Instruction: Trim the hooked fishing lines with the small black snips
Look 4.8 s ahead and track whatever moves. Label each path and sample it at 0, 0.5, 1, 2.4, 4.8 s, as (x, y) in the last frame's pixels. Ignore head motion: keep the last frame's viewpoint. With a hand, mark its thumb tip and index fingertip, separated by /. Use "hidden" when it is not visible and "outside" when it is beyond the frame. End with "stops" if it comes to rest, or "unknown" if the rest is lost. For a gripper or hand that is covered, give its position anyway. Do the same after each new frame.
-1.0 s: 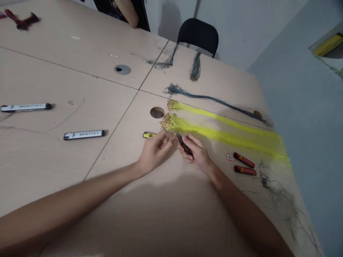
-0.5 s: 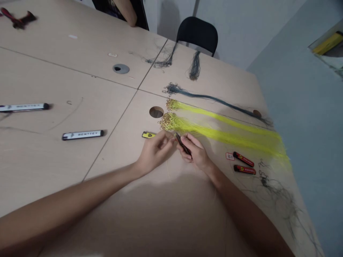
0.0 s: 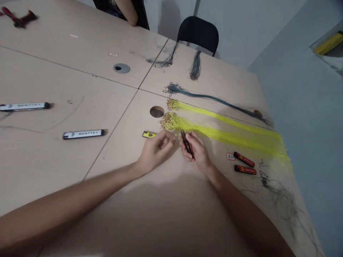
right hand: (185, 134)/(184, 139) (179, 139)/(186, 137) stops

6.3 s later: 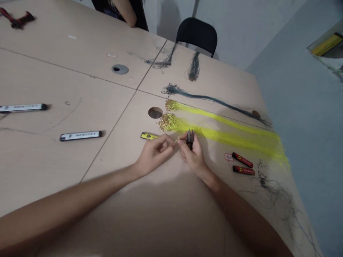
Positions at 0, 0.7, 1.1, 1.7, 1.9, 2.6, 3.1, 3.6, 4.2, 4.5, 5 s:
small black snips: (190, 141) (190, 140) (190, 141) (192, 140) (192, 140) (187, 144) (183, 148) stops
right hand: (177, 140)/(182, 138) (178, 140)/(184, 140) (178, 140)/(184, 140) (179, 138)/(184, 139) (179, 138)/(185, 139) (189, 135)/(176, 137) (181, 138)/(180, 143) stops

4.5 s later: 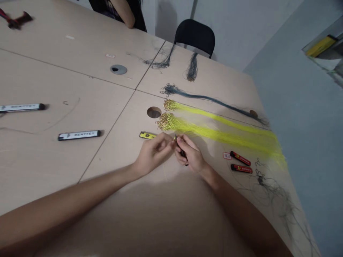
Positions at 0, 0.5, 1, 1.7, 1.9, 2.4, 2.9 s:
small black snips: (181, 150) (181, 150) (181, 150) (188, 141) stops
right hand: (176, 138)/(178, 142) (177, 138)/(177, 143) (176, 138)/(177, 142) (182, 137)/(186, 137) (176, 139)/(184, 135) (176, 140)/(183, 136) (176, 140)/(181, 137)

